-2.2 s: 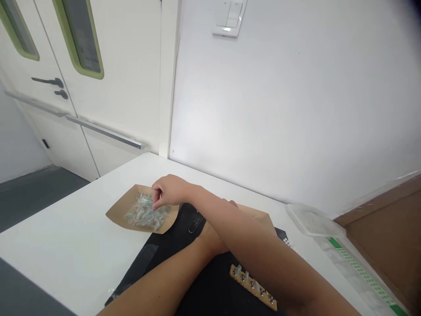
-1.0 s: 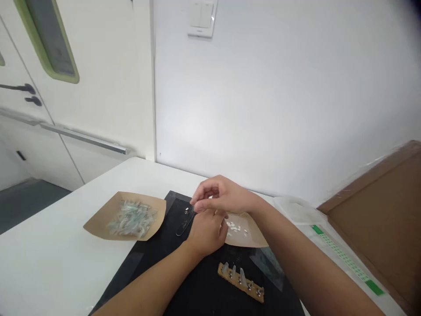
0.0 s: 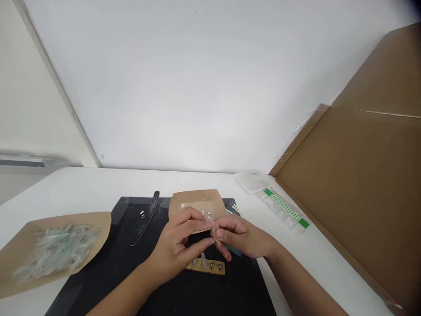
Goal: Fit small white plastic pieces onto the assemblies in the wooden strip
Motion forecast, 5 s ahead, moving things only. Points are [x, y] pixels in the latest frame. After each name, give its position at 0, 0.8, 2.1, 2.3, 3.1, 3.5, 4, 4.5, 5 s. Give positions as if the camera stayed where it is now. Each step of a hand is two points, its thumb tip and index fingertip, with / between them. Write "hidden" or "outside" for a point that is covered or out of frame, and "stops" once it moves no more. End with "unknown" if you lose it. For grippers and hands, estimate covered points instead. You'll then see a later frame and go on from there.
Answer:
black curved nail file: [148, 220] [148, 220] [155, 202] [155, 202] [154, 209] [161, 197] [205, 216] stops
clear plastic nail tip: [213, 228] [209, 229] [214, 212] [212, 213] [211, 216] [211, 215] [214, 211] [207, 214] [209, 212]
left hand: [209, 237]/[216, 226] [206, 231]/[211, 231] [154, 212]/[146, 218] [152, 214]/[145, 216] [145, 220]/[142, 221] [156, 202]/[157, 199] [202, 219]/[204, 222] [204, 216]/[207, 214] [202, 217]/[206, 214]
right hand: [216, 231]/[224, 249] [206, 235]/[212, 234] [217, 212]/[214, 212] [216, 213]/[213, 214] [217, 214]/[217, 218] [217, 214]/[218, 219] [219, 213]/[216, 215] [213, 214]/[211, 220] [214, 211]/[211, 218]

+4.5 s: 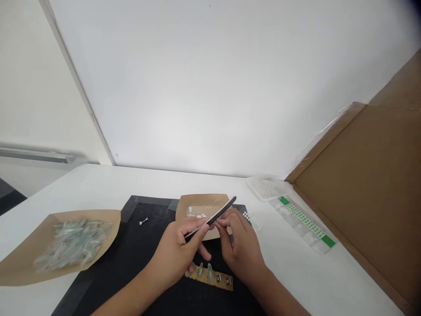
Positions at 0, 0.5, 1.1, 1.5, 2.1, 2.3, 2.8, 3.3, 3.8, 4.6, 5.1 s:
black curved nail file: [211, 220] [211, 222] [209, 220] [205, 221] [207, 220] [206, 220] stops
clear plastic nail tip: [216, 222] [217, 220] [213, 223] [212, 221] [218, 216] [213, 218] [216, 212] [211, 218] [208, 224] [214, 211] [209, 216]
left hand: [212, 225]/[215, 222] [210, 226]/[214, 222] [209, 224]/[213, 220] [206, 224]/[212, 227] [206, 225]/[213, 224] [205, 226]/[213, 225] [204, 227]/[212, 227] [204, 226]/[210, 232] [203, 226]/[210, 228] [202, 226]/[206, 238] [202, 226]/[206, 236]
right hand: [222, 223]/[220, 230] [223, 220]/[220, 227] [221, 226]/[214, 225] [218, 218]/[219, 232] [223, 215]/[225, 227] [218, 216]/[221, 230] [217, 215]/[221, 229] [215, 217]/[219, 231] [215, 216]/[219, 230] stops

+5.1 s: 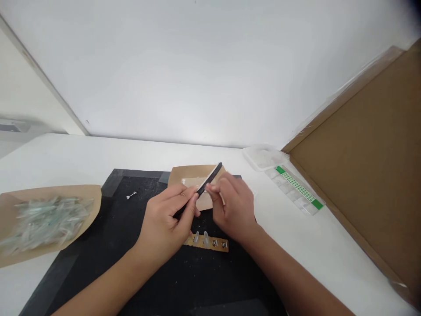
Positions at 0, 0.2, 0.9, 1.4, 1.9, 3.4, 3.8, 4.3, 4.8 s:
black curved nail file: [200, 191] [201, 190] [203, 187] [208, 194] [210, 182] [211, 194] [211, 196] stops
clear plastic nail tip: [207, 187] [209, 183] [207, 189] [223, 188] [219, 192] [213, 199] [217, 198] [215, 201] [218, 195]
left hand: [198, 198]/[203, 208] [196, 197]/[202, 208] [198, 195]/[207, 189] [202, 202]/[208, 194] [197, 199]/[205, 187] [201, 202]/[216, 191] [204, 205]/[212, 196] [206, 204]/[218, 194] [206, 203]/[216, 201]
right hand: [213, 184]/[217, 198] [212, 183]/[217, 199] [212, 189]/[213, 198] [227, 181]/[226, 186] [225, 188]/[224, 188] [218, 199]/[213, 199] [224, 196]/[226, 196] [223, 199]/[220, 204] [223, 194]/[221, 197]

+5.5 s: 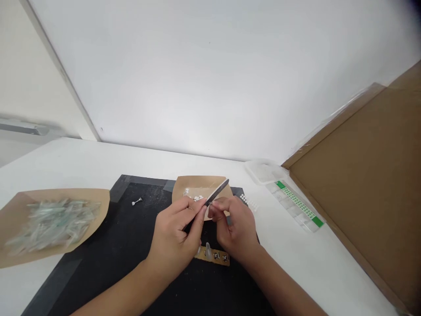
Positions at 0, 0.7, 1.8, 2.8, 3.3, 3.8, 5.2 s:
black curved nail file: [208, 202] [207, 202] [206, 200] [204, 199] [208, 204] [157, 168] [136, 184]
clear plastic nail tip: [210, 206] [211, 203] [213, 195] [213, 203] [217, 204] [210, 209] [212, 211]
left hand: [205, 210]/[216, 204] [203, 208]/[215, 201] [201, 208]/[214, 199] [200, 205]/[207, 196] [203, 211]/[210, 203] [155, 172]/[152, 164] [207, 208]/[218, 211]
right hand: [217, 205]/[216, 213] [218, 200]/[216, 209] [219, 198]/[216, 208] [221, 203]/[220, 203] [221, 204]/[221, 204] [218, 208]/[217, 208] [210, 224]/[218, 230]

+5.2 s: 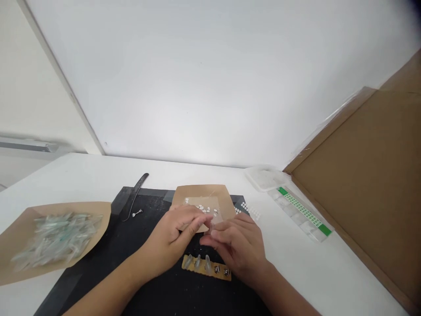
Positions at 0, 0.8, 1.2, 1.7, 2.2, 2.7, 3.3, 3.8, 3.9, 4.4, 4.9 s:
clear plastic nail tip: [209, 221] [214, 236] [212, 236] [217, 236] [220, 266] [220, 269] [220, 268] hidden hidden hidden hidden
left hand: [203, 218]/[215, 221] [214, 238]/[211, 228] [213, 234]/[204, 235] [212, 237]/[217, 245] [218, 267]/[211, 277] [219, 268]/[215, 274] [220, 271]/[216, 272] [226, 283]/[225, 277] [226, 280]/[224, 277] [226, 273]/[218, 279] [227, 270]/[218, 275]
right hand: [207, 234]/[215, 241] [202, 240]/[218, 235] [205, 243]/[214, 235] [219, 294]/[230, 257] [215, 299]/[224, 262] [213, 297]/[226, 265] outside/[226, 261] [218, 304]/[228, 258] [219, 301]/[227, 257] [219, 295]/[226, 253] [222, 294]/[226, 251]

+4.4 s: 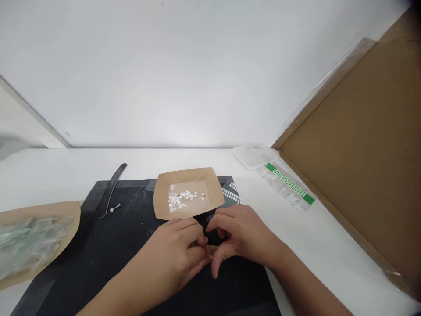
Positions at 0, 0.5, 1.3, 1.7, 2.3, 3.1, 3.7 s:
left hand: [212, 256]/[205, 262] [213, 253]/[205, 258] [210, 265]/[211, 250] [217, 260]/[212, 259] [220, 253]/[215, 259] [188, 240]/[198, 236] [2, 258]/[15, 243]
right hand: [205, 277]/[212, 235] [207, 276]/[213, 233] [205, 279]/[210, 236] [204, 272]/[218, 234] [218, 275]/[216, 232] [240, 189]/[231, 176] [235, 197]/[232, 175]

